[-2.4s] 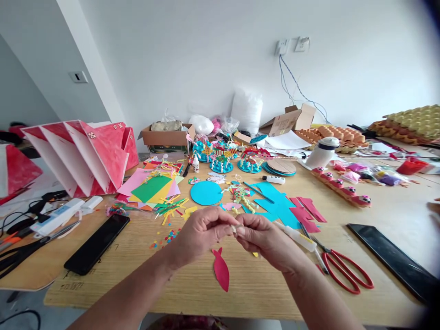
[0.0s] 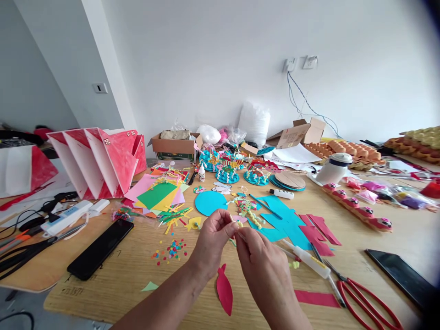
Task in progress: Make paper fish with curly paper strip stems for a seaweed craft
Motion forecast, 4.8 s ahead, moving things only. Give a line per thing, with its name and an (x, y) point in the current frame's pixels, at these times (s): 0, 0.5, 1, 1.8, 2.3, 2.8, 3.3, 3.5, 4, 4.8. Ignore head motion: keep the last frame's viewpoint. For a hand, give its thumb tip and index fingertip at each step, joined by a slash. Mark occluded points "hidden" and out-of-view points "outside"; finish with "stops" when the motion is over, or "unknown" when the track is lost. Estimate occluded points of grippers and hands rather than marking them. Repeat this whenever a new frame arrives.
pale pink paper strip: (235, 227) (231, 225) (234, 228) (231, 236) (231, 234) (235, 238) (234, 235) (232, 235) (245, 232) (235, 224)
thin wooden stick: hidden (228, 223) (232, 241) (241, 276) (228, 219) (239, 277) (239, 267) (245, 284) (245, 277) (240, 266)
left hand: (240, 222)/(234, 223) (241, 226)/(230, 232) (235, 223)/(234, 228) (236, 226)/(233, 236) (238, 221)/(228, 225) (241, 224)/(246, 239) (244, 222)/(235, 232) (244, 221)/(229, 229) (247, 228)/(252, 244) (247, 223)/(231, 226)
right hand: (242, 232)/(238, 244) (239, 234)/(236, 246) (238, 234)/(237, 249) (232, 238)/(231, 256) (237, 239)/(233, 252) (234, 241)/(236, 259) (236, 237)/(235, 253) (236, 238)/(234, 252) (243, 244)/(242, 257) (241, 240)/(236, 251)

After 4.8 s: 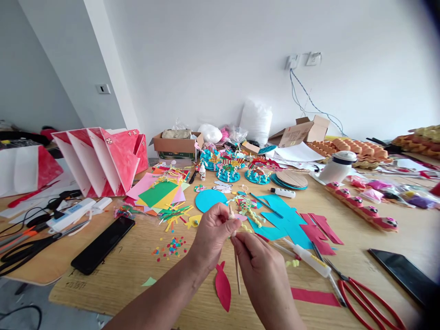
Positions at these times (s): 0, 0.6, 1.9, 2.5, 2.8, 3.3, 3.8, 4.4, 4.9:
pale pink paper strip: (233, 221) (242, 224) (239, 224) (234, 216) (236, 218) (231, 213) (237, 220) (232, 214) (229, 213)
thin wooden stick: (236, 261) (247, 256) (240, 252) (240, 250) (239, 252) (239, 256) (242, 251) (229, 198) (227, 198)
left hand: (244, 220)/(229, 223) (249, 227)/(249, 238) (246, 229)/(237, 233) (244, 225)/(236, 228) (243, 228)/(245, 241) (241, 223)/(228, 228) (244, 230)/(243, 235) (239, 224)/(232, 230) (238, 224)/(229, 231)

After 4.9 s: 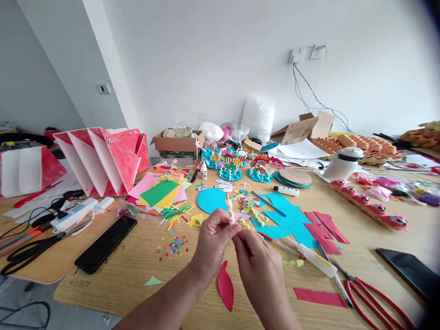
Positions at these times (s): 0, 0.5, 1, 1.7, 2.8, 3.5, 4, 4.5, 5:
pale pink paper strip: (230, 213) (225, 208) (211, 200) (209, 205) (211, 225) (224, 244) (224, 245) (225, 243) (228, 247)
thin wooden stick: (228, 197) (231, 234) (218, 233) (220, 237) (363, 281) (359, 288) stops
left hand: (239, 224)/(230, 231) (235, 218)/(228, 226) (220, 211)/(221, 215) (217, 208)/(214, 210) (217, 229)/(215, 227) (228, 245)/(233, 251) (228, 249)/(232, 262) (227, 250)/(229, 264) (229, 255)/(233, 269)
right hand: (239, 234)/(235, 244) (234, 237)/(231, 233) (220, 242)/(224, 253) (226, 254)/(231, 269) (379, 310)/(381, 321) (247, 247)/(243, 243) (235, 238)/(231, 239) (238, 239)/(234, 235) (239, 241)/(235, 238)

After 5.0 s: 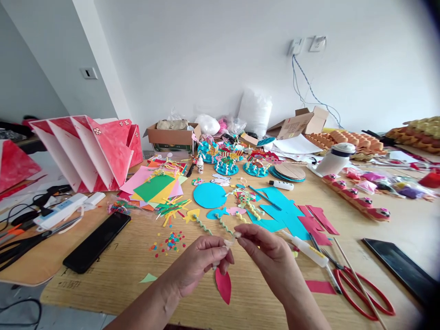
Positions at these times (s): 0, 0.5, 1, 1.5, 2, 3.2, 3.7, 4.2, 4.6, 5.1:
pale pink paper strip: (228, 244) (230, 246) (233, 244) (238, 242) (247, 248) (197, 289) (200, 308) stops
red paper fish: (223, 282) (223, 282) (223, 282) (223, 282) (223, 282) (223, 282) (224, 283) (229, 305) (232, 309) (215, 255)
translucent glue bottle: (309, 252) (309, 252) (309, 252) (309, 252) (309, 252) (309, 252) (348, 251) (332, 260) (317, 255) (304, 263)
left hand: (229, 252)/(233, 266) (233, 252)/(235, 267) (234, 243)/(237, 258) (235, 248)/(235, 251) (224, 243)/(227, 238) (194, 263)/(198, 270) (210, 279)/(225, 277) outside/(237, 306) (230, 312)/(230, 319) (220, 260)/(226, 246)
right hand: (239, 238)/(234, 234) (246, 235)/(235, 238) (234, 238)/(231, 240) (241, 232)/(242, 234) (245, 238)/(244, 239) (315, 257)/(311, 246) (345, 261)/(353, 254) (333, 274)/(336, 261) (318, 272)/(321, 259) (312, 277)/(309, 265)

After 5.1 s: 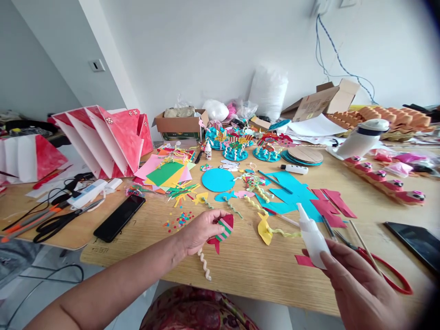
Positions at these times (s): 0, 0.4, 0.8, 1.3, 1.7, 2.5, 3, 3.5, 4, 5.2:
red paper fish: (221, 230) (239, 237) (240, 251) (236, 247) (230, 244) stops
translucent glue bottle: (313, 239) (309, 246) (303, 244) (277, 249) (260, 246) (248, 242) (245, 242) (243, 243) (250, 242) (249, 240)
left hand: (227, 234)/(232, 223) (233, 237)/(238, 242) (237, 255)/(234, 254) (227, 270)/(237, 258) (226, 274)/(235, 255) (227, 274)/(235, 258) (227, 274)/(235, 257) (227, 276)/(236, 258) (227, 272)/(236, 258) (227, 271)/(236, 257)
right hand: (320, 251)/(317, 242) (324, 253)/(318, 244) (314, 251)/(313, 243) (278, 251)/(281, 240) (254, 249)/(256, 239) (243, 243)/(248, 246) (241, 240)/(246, 249) (241, 240)/(245, 250) (248, 243)/(245, 241) (241, 243)/(248, 247)

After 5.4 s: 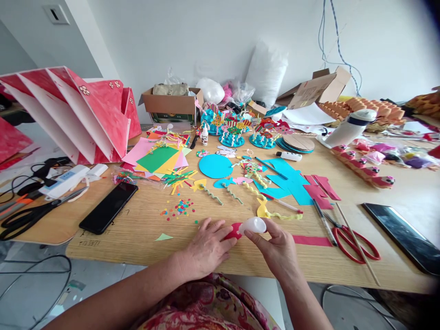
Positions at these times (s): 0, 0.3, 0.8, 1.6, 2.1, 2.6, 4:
translucent glue bottle: (253, 226) (254, 227) (249, 228) (258, 228) (263, 237) (254, 227) (252, 227)
right hand: (246, 229)/(249, 231) (247, 229)/(251, 234) (243, 226)/(248, 236) (251, 230)/(253, 232) (257, 240)/(257, 231) (248, 228)/(251, 231) (244, 228)/(249, 233)

